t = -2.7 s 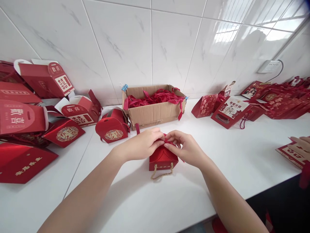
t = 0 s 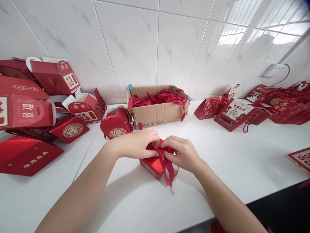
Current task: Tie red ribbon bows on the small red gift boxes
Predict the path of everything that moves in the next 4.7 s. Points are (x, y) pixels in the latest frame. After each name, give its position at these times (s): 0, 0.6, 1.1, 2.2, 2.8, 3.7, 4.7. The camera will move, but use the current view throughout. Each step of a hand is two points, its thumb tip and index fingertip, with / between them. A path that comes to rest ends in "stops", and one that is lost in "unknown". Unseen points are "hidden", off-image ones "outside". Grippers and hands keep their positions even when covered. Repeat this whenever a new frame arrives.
red ribbon bow: (163, 157) (163, 156) (163, 156) (162, 154) (158, 150) (158, 148) (159, 155)
left hand: (158, 153)/(152, 153) (158, 149)/(157, 151) (157, 149)/(156, 151) (155, 149)/(155, 149) (150, 147)/(148, 148) (147, 145)/(145, 147) (158, 147)/(152, 149)
right hand: (167, 150)/(162, 151) (168, 146)/(165, 152) (169, 145)/(164, 150) (168, 148)/(160, 151) (168, 147)/(163, 141) (174, 149)/(174, 152) (168, 158)/(165, 163)

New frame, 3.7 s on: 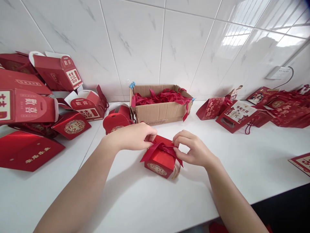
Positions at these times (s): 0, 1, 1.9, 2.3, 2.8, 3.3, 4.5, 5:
red ribbon bow: (161, 147) (162, 154) (168, 151) (167, 150) (165, 149) (165, 149) (163, 147) (168, 151)
left hand: (150, 144)/(148, 145) (161, 146)/(155, 148) (161, 147)/(159, 151) (161, 135)/(164, 140) (158, 138)/(152, 143) (160, 141)/(149, 144) (153, 139)/(143, 140) (152, 141)/(141, 146)
right hand: (177, 149)/(177, 151) (171, 157)/(168, 162) (178, 148)/(178, 150) (179, 150)/(174, 151) (176, 156)/(179, 153) (177, 154)/(182, 155) (186, 157)/(192, 158) (190, 146)/(187, 143)

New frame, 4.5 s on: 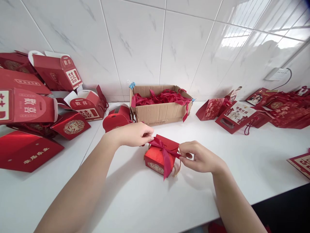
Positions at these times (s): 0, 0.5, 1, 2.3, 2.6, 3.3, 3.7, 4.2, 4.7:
red gift box with gold rope handles: (161, 157) (166, 158) (165, 161) (166, 159) (167, 159) (167, 161) (166, 163) (167, 163) (169, 158)
red ribbon bow: (163, 148) (168, 152) (163, 151) (167, 151) (167, 152) (163, 152) (162, 152) (163, 152) (170, 149)
left hand: (152, 139)/(143, 141) (152, 142)/(141, 147) (160, 146)/(155, 149) (154, 153)/(140, 155) (153, 155)/(140, 153) (151, 149)/(144, 153) (152, 143)/(150, 147) (152, 142)/(151, 145) (156, 128)/(146, 132)
right hand: (186, 158)/(192, 159) (190, 147)/(187, 144) (166, 154)/(165, 153) (180, 147)/(192, 154) (182, 149)/(196, 154) (167, 155)/(168, 154) (170, 155)/(172, 157) (171, 155)/(172, 158) (181, 134)/(183, 140)

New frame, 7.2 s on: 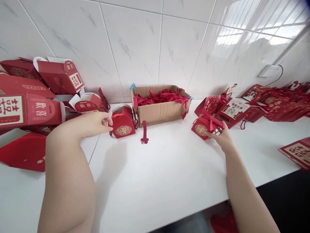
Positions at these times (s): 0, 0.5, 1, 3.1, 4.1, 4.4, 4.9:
red gift box with gold rope handles: (206, 126) (213, 121) stops
red ribbon bow: (211, 119) (217, 115) stops
red gift box with red rope handles: (123, 124) (122, 124) hidden (174, 151) (175, 152) (176, 155) (174, 154)
long red satin ribbon: hidden hidden hidden hidden (244, 114) (194, 138) (192, 149)
right hand: (204, 131)/(217, 119) (213, 123)/(247, 122) (190, 107)/(198, 97) unknown

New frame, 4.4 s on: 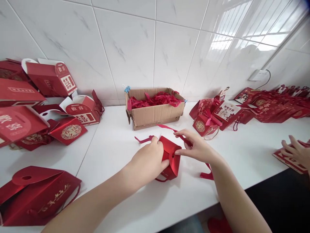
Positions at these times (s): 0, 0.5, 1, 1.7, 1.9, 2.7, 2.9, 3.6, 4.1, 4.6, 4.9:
long red satin ribbon: (186, 141) (185, 152) (185, 159) (189, 145) (191, 148) (191, 149) (191, 149) (187, 147) (186, 160) (169, 139) (170, 136)
left hand: (167, 158)/(161, 155) (163, 157)/(164, 145) (168, 166)/(167, 153) (173, 154)/(168, 154) (172, 153)/(168, 155) (175, 153)/(172, 153) (177, 153)/(174, 153) (177, 150)/(177, 154) (175, 147)/(175, 151) (161, 129)/(160, 133) (166, 129)/(166, 135)
right hand: (175, 152)/(174, 137) (172, 147)/(171, 141) (173, 140)/(171, 139) (205, 145)/(203, 150) (207, 147)/(205, 152) (206, 150)/(204, 155) (203, 147)/(201, 152) (195, 148)/(192, 147) (180, 161)/(176, 132) (174, 161)/(173, 136) (178, 131)/(167, 130)

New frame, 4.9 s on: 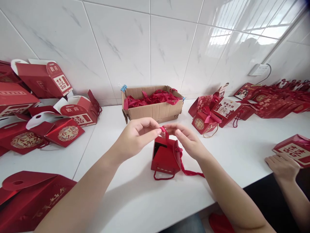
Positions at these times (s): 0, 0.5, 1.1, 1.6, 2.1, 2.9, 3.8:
long red satin ribbon: (167, 136) (170, 138) (169, 145) (167, 146) (149, 134) (139, 150) (170, 150)
left hand: (162, 129)/(162, 135) (158, 131)/(159, 135) (155, 144)/(152, 145) (155, 140)/(150, 146) (143, 123)/(139, 127) (127, 126)/(124, 115) (163, 150)/(158, 147)
right hand: (175, 131)/(164, 129) (169, 134)/(170, 142) (166, 140)/(168, 147) (162, 141)/(163, 142) (167, 153)/(161, 142) (164, 153)/(159, 140) (176, 153)/(180, 148)

